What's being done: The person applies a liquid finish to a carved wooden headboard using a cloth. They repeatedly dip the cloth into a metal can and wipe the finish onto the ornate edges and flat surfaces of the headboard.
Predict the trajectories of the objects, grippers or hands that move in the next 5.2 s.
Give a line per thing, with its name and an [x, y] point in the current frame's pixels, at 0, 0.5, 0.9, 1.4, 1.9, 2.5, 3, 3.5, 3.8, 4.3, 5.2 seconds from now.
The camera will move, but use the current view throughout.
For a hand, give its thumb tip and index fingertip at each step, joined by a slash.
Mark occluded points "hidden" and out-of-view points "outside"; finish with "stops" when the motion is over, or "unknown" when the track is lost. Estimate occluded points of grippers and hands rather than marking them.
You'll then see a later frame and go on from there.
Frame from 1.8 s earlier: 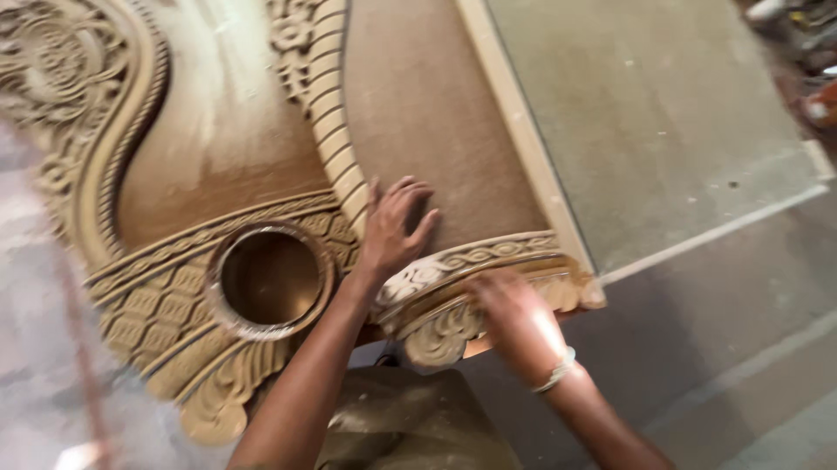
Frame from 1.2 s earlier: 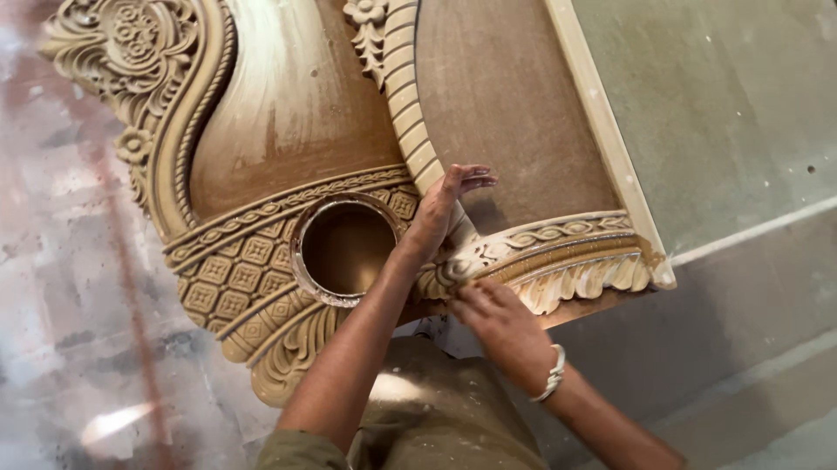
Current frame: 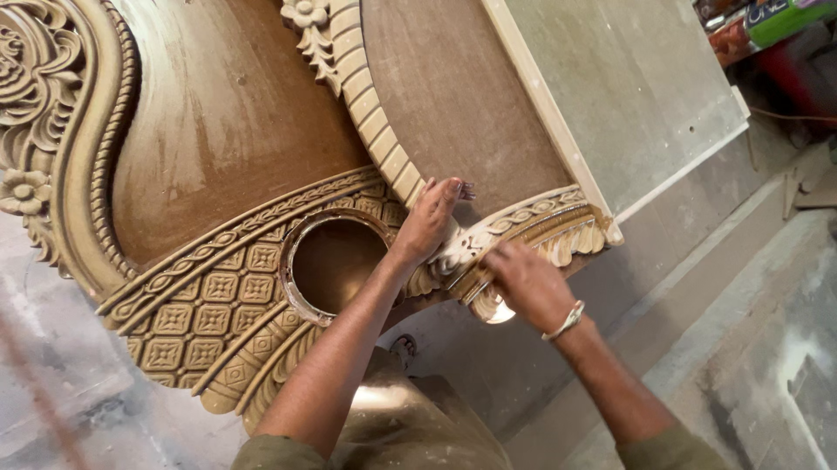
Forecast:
stained orange-brown cloth: [489, 268] [471, 268] [576, 206] [591, 203] [597, 240] [624, 221] [628, 234] [641, 222] [618, 225] [621, 231] [608, 222]
left hand: [453, 183]/[468, 190] [454, 182]/[468, 190] [465, 187]/[474, 193] [477, 189]/[477, 187] [504, 194]/[493, 177] [506, 192]/[490, 174] [507, 194]/[489, 175] [508, 195]/[491, 173] [526, 219]/[509, 193] [535, 218]/[508, 186] [536, 219]/[511, 189]
right hand: [488, 283]/[481, 272] [492, 281]/[478, 257] [582, 224]/[573, 200] [603, 219]/[590, 194] [602, 262]/[590, 235] [627, 246]/[616, 220] [638, 261]/[619, 235] [649, 239]/[638, 218] [632, 245]/[616, 221] [624, 250]/[607, 232] [617, 241]/[603, 220]

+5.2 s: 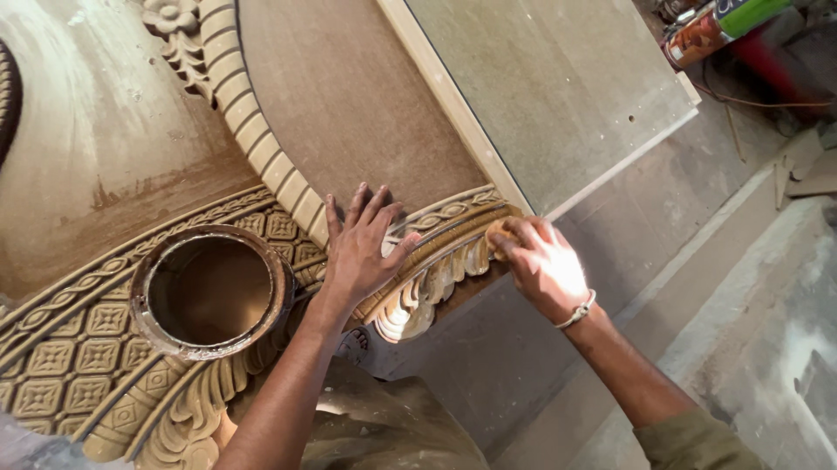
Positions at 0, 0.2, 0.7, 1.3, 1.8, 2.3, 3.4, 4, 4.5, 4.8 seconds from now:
stained orange-brown cloth: [497, 236] [488, 248] [489, 255] [473, 251] [499, 240] [462, 270] [439, 293] [437, 278] [435, 294] [415, 298]
right hand: [509, 257]/[491, 235] [495, 276]/[476, 253] [506, 275]/[485, 251] [489, 270]/[467, 243] [499, 255]/[491, 216] [454, 268]/[462, 245] [437, 295]/[439, 272] [433, 270]/[439, 264] [439, 295]/[435, 279] [415, 305]/[417, 283]

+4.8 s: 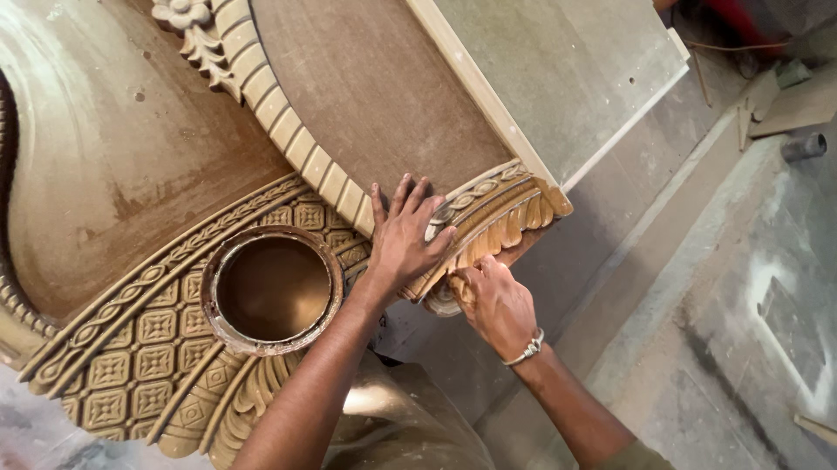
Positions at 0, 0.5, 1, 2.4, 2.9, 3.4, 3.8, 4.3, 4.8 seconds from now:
stained orange-brown cloth: [460, 285] [461, 269] [453, 300] [441, 308] [432, 307] [438, 296] [455, 283] [473, 288] [468, 303]
right hand: [461, 292]/[461, 270] [461, 266]/[463, 252] [458, 316]/[449, 290] [453, 331]/[434, 307] [441, 314]/[424, 296] [458, 304]/[441, 289] [468, 297]/[454, 273] [479, 308]/[471, 280] [476, 329]/[478, 287]

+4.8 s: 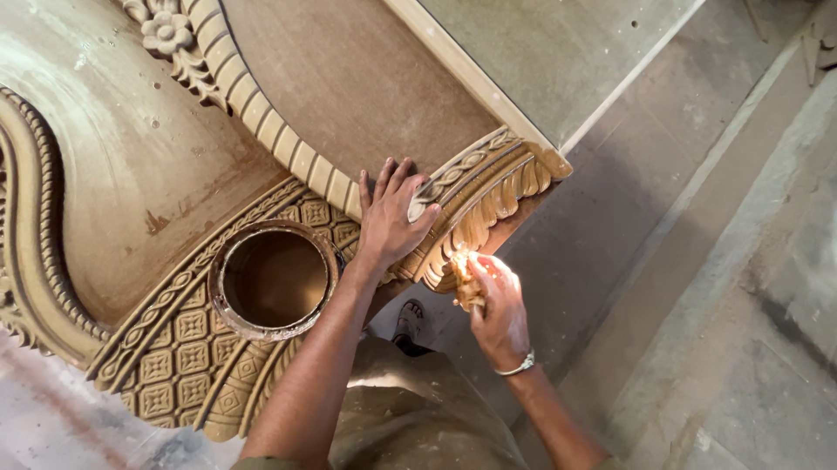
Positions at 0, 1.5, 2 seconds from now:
stained orange-brown cloth: [467, 279] [531, 170] [544, 157]
left hand: [435, 210]/[422, 179] [419, 204]/[421, 177] [439, 221]/[437, 184]
right hand: [479, 304]/[475, 263] [538, 183]/[523, 153] [559, 175]/[547, 144]

